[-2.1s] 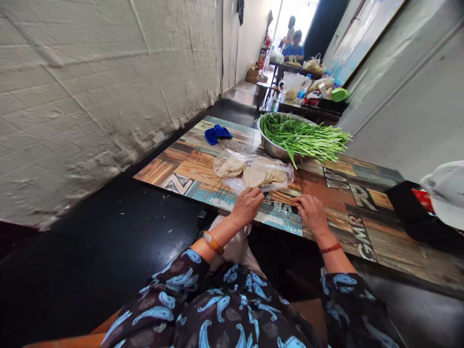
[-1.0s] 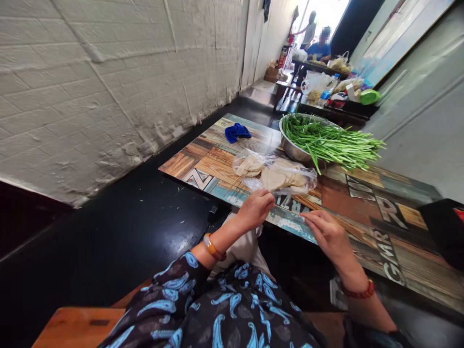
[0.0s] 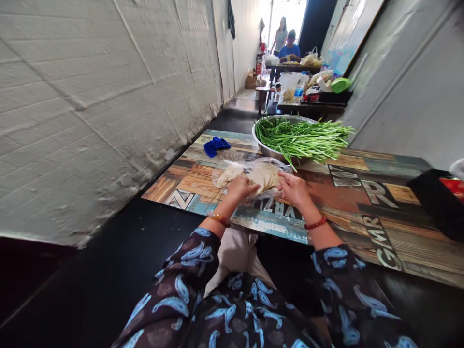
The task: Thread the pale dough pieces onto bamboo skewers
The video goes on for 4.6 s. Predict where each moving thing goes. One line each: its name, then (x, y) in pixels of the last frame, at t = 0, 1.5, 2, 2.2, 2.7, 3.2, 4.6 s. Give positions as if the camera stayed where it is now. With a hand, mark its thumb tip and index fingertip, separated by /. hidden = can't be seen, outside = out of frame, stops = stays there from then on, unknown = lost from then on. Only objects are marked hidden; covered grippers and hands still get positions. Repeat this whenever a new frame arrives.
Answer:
half-round pale dough piece: (256, 180) (253, 165) (249, 159) stops
thin bamboo skewer: hidden (289, 197) (280, 196) (277, 194) (277, 202) (278, 204) (280, 207)
left hand: (260, 187)/(251, 189) (254, 160)/(252, 160) (252, 159)/(250, 155) stops
right hand: (278, 181)/(274, 176) (275, 170)/(272, 166) (267, 181)/(264, 179) (268, 183)/(263, 181) (266, 187)/(259, 184) stops

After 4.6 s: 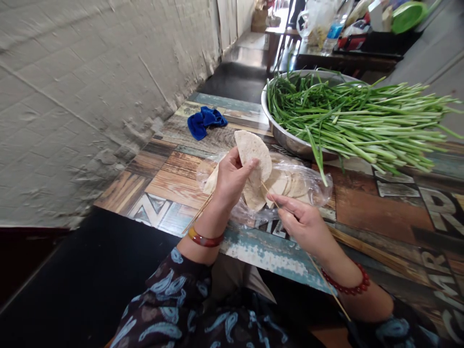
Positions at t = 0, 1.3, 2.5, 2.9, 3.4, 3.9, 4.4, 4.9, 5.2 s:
half-round pale dough piece: (254, 155) (260, 158) (257, 161) (258, 161) (260, 161) (262, 162) (255, 160) stops
thin bamboo skewer: (304, 249) (298, 248) (296, 235) (296, 237) (295, 236) (290, 235) (292, 234) (296, 236) (301, 237)
left hand: (262, 161)/(256, 150) (267, 163)/(261, 154) (257, 167)/(260, 156) (260, 172)/(259, 164) (261, 174)/(264, 164) (262, 173)/(263, 163) (257, 163)/(258, 155) stops
right hand: (278, 211)/(265, 199) (277, 203)/(266, 191) (278, 202)/(270, 191) (278, 202)/(270, 193) (277, 198)/(271, 193) (273, 195)/(270, 197) (274, 201)/(269, 200) (276, 203)/(268, 196) (278, 202)/(269, 192)

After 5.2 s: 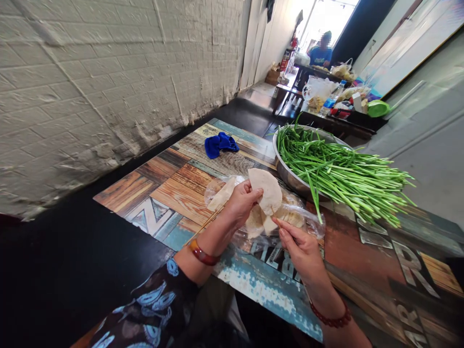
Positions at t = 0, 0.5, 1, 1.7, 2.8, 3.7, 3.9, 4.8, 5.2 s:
half-round pale dough piece: (266, 189) (267, 190) (266, 190) (270, 191) (271, 193) (274, 197) (274, 195) (270, 198) (270, 199)
left hand: (270, 191)/(268, 186) (271, 192)/(268, 186) (271, 192)/(269, 186) (275, 196)/(273, 190) (272, 192)/(270, 185) (277, 199)/(273, 191) (274, 191)/(271, 188) (269, 190)/(269, 191) (269, 190)/(271, 191)
right hand: (280, 230)/(272, 219) (281, 232)/(274, 213) (280, 232)/(272, 213) (281, 227)/(273, 217) (281, 226)/(276, 224) (279, 218)/(277, 221) (279, 220)/(278, 223) stops

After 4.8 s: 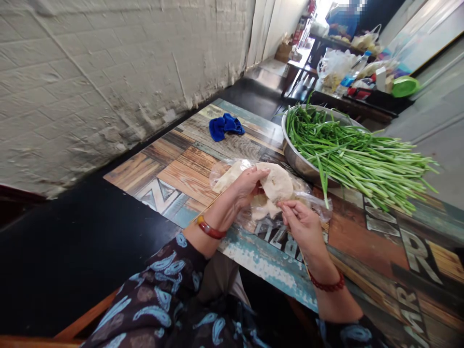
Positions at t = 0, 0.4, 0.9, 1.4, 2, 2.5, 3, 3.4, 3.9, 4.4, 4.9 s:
half-round pale dough piece: (276, 181) (275, 181) (275, 182) (275, 180) (277, 180) (267, 174) (269, 176) (269, 176) (284, 172) (249, 203) (248, 203)
thin bamboo skewer: (297, 244) (297, 243) (298, 243) (296, 241) (296, 239) (288, 228) (286, 231) (285, 231) (294, 244) (266, 277) (254, 274)
left hand: (274, 172)/(274, 173) (274, 172)/(277, 173) (270, 169)/(273, 171) (267, 172)/(272, 174) (273, 169)/(276, 172) (268, 161)/(268, 165) (271, 164)/(270, 169) (262, 157)/(271, 164) (267, 178)/(268, 176) (227, 167)/(228, 160) (234, 163)/(237, 163)
right hand: (281, 206)/(277, 208) (281, 204)/(277, 207) (280, 207)/(278, 209) (279, 205)/(279, 210) (279, 203)/(276, 207) (279, 211)/(276, 218) (277, 206)/(272, 212) (275, 214)/(273, 218) (286, 219)/(283, 221) (257, 248)/(255, 250) (246, 246)/(247, 249)

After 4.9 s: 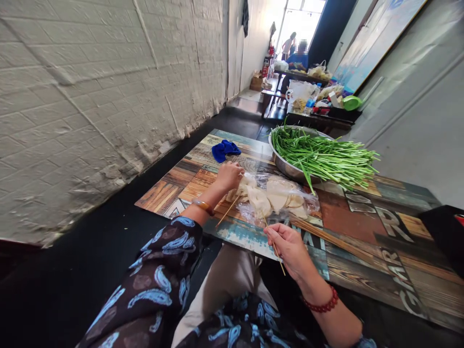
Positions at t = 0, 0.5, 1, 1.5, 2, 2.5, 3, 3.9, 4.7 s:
half-round pale dough piece: (259, 201) (255, 191) (243, 191) (244, 194) (246, 195) (250, 196) (249, 199) stops
thin bamboo skewer: (275, 247) (265, 228) (251, 220) (239, 224) (243, 225) (244, 222) hidden hidden hidden
left hand: (240, 176)/(242, 176) (236, 163)/(238, 166) (229, 190)/(224, 189) (229, 193)/(221, 194) (219, 200)/(226, 190) (230, 219)/(230, 223) (247, 217)/(254, 216) (253, 218)/(257, 217) (271, 208)/(271, 209)
right hand: (265, 227)/(266, 234) (258, 206)/(258, 212) (249, 214)/(248, 218) (236, 215)/(233, 219) (237, 214)/(238, 213) (236, 215)/(238, 214) (239, 226)/(237, 234) (269, 215)/(266, 211) (279, 196)/(276, 198)

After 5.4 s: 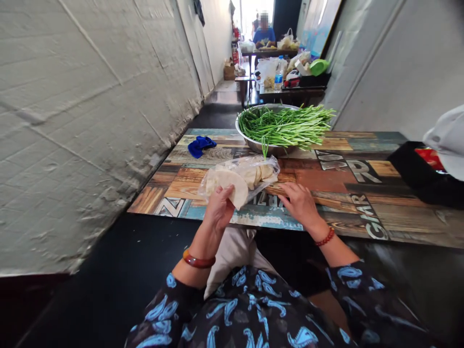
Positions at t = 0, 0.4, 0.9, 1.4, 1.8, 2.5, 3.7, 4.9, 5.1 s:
half-round pale dough piece: (232, 188) (249, 195) (246, 193) (246, 196) (246, 196) (258, 192) (260, 196) stops
left hand: (237, 187)/(236, 183) (252, 192)/(251, 189) (249, 192)/(248, 189) (249, 196)/(250, 192) (248, 195)/(247, 190) (263, 192)/(261, 188) (264, 195)/(265, 188) (264, 197)/(264, 195) (264, 196)/(262, 193)
right hand: (280, 195)/(276, 187) (269, 181)/(258, 175) (286, 188)/(280, 182) (292, 197)/(288, 193) (290, 194)/(287, 195) (289, 196)/(286, 197) (291, 196)/(287, 196) (292, 198)/(283, 192) (300, 198)/(293, 192)

